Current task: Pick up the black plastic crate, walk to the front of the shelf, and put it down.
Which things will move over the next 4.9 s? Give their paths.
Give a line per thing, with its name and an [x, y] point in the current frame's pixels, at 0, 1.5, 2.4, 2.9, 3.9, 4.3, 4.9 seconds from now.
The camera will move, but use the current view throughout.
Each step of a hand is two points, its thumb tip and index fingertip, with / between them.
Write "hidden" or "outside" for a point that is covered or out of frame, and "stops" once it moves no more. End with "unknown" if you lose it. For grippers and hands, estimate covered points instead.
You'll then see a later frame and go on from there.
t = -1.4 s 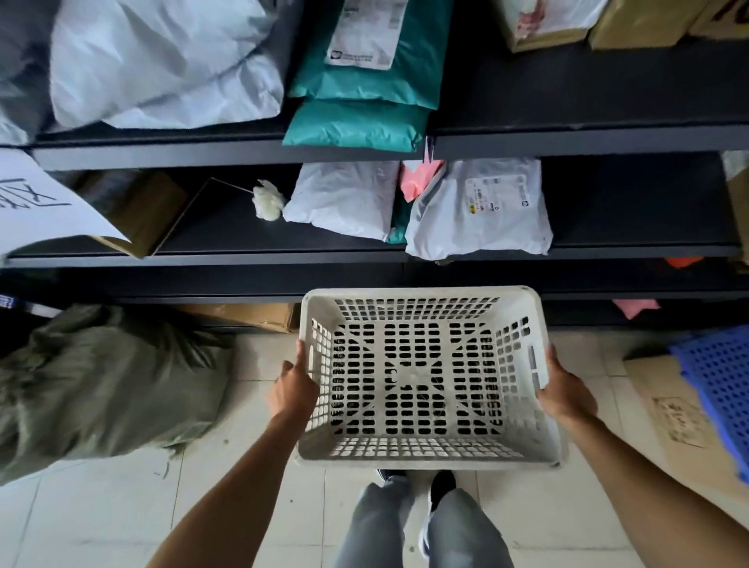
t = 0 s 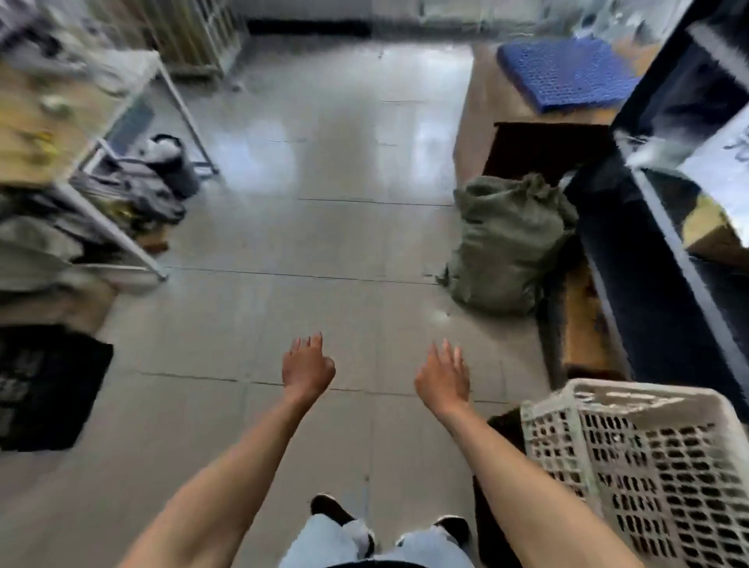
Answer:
black plastic crate: [49, 386] [49, 386] [49, 386] [49, 386] [49, 393] [23, 397] outside
left hand: [323, 361]/[317, 335] outside outside outside outside outside outside
right hand: [424, 370]/[433, 342] outside outside outside [22, 331]/[6, 328] outside outside

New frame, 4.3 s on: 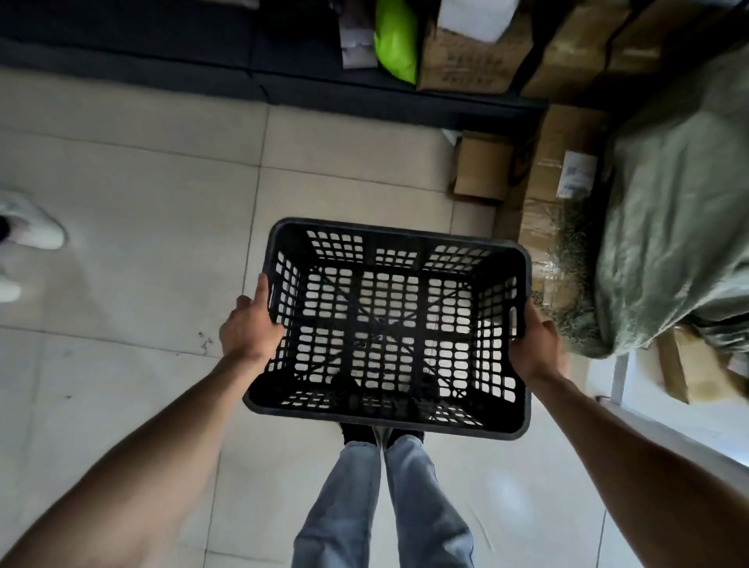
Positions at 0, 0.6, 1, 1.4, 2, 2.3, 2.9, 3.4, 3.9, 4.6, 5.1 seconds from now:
black plastic crate: [391, 328] [326, 398] outside outside outside outside outside hidden hidden outside outside
left hand: [277, 321]/[258, 272] outside outside unknown
right hand: [513, 341]/[523, 296] [650, 437]/[639, 291] outside outside unknown

